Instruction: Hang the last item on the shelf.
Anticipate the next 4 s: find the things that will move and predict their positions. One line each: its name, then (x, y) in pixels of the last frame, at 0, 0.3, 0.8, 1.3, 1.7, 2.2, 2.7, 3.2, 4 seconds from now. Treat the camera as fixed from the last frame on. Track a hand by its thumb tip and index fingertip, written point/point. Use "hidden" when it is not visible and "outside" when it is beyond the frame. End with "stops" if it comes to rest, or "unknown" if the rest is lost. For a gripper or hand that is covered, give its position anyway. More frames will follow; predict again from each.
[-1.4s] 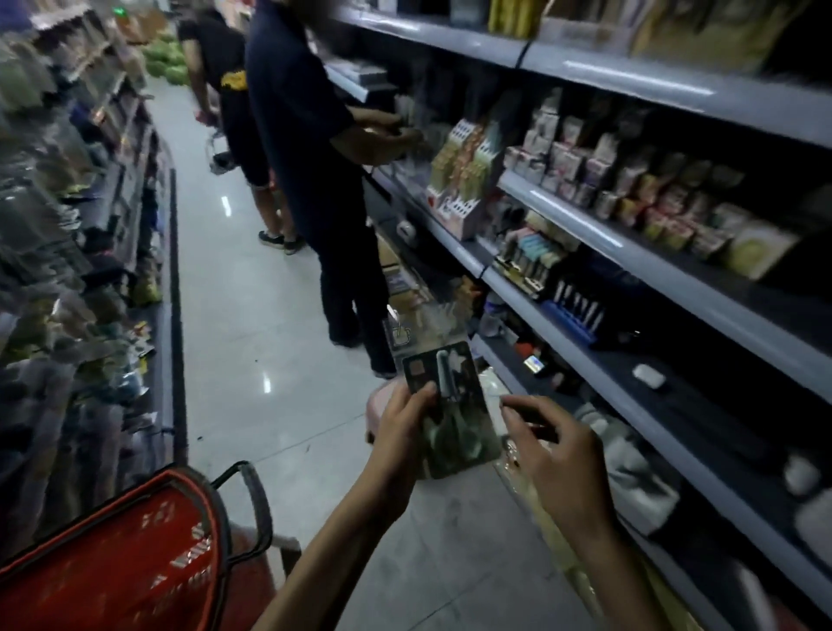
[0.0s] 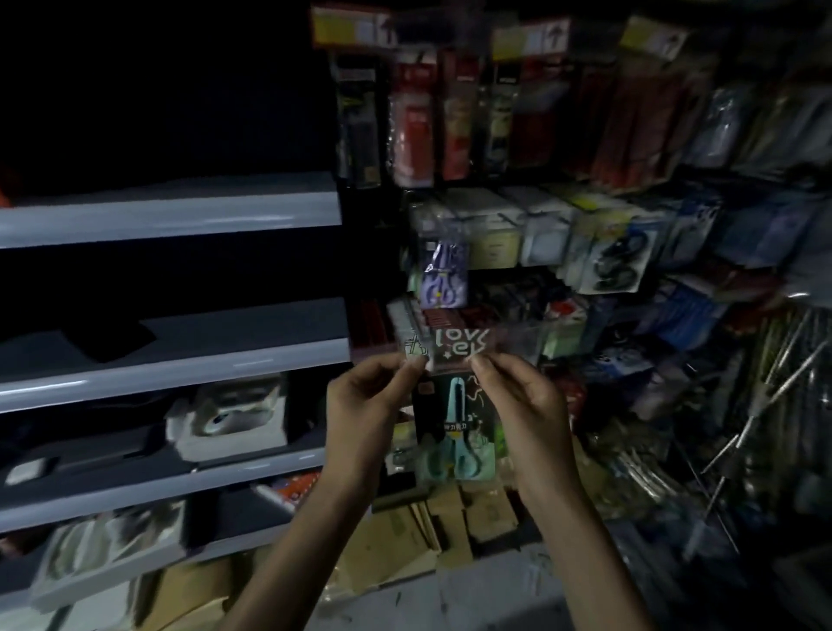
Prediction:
packaged mint-green scissors: (452, 410) (493, 373) (481, 314) (484, 290) (469, 282) (455, 269) (457, 273) (453, 271) (445, 269)
left hand: (416, 363)/(426, 371) (464, 336)/(468, 340) (451, 284)/(454, 285) (451, 245)/(431, 248) (436, 234)/(443, 228) (445, 234)/(446, 219) (429, 259)/(433, 254) (430, 274)/(429, 271) (427, 270)/(423, 271)
right hand: (477, 361)/(470, 354) (509, 332)/(500, 330) (495, 280)/(489, 278) (492, 260)/(489, 257) (475, 252)/(473, 252) (467, 239)/(458, 242) (466, 236)/(463, 240) (465, 260)/(475, 252) (456, 265)/(470, 258)

